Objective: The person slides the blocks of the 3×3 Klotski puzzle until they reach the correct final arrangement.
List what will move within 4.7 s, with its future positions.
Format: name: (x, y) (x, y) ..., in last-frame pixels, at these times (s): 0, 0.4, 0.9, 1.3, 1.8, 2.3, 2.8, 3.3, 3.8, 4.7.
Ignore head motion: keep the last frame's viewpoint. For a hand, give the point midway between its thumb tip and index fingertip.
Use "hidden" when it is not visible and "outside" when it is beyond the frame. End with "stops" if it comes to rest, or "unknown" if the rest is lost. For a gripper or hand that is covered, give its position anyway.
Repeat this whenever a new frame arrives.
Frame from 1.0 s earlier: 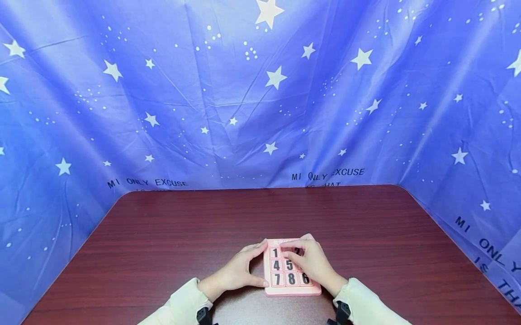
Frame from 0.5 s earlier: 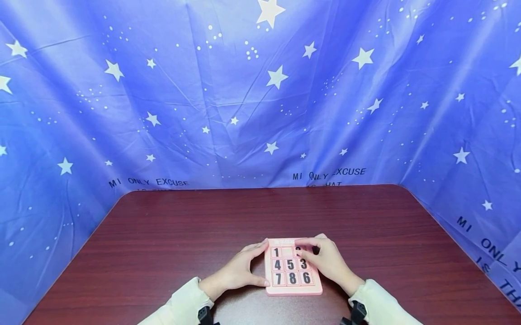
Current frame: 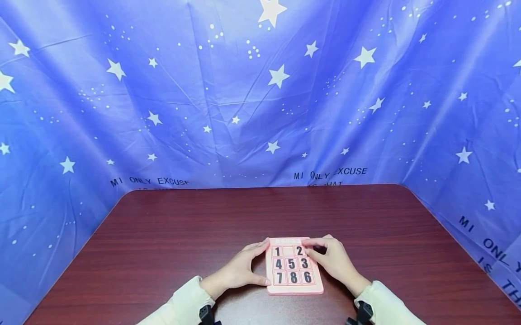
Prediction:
pink number 2 tile: (300, 251) (298, 251) (291, 252) stops
pink number 3 tile: (304, 264) (304, 264) (304, 264) (304, 264) (305, 264) (304, 264) (303, 256) (303, 252) stops
right hand: (307, 249) (308, 251) (301, 252) (299, 252) (307, 257) (309, 263) (308, 255) (307, 252) (308, 250) (311, 274)

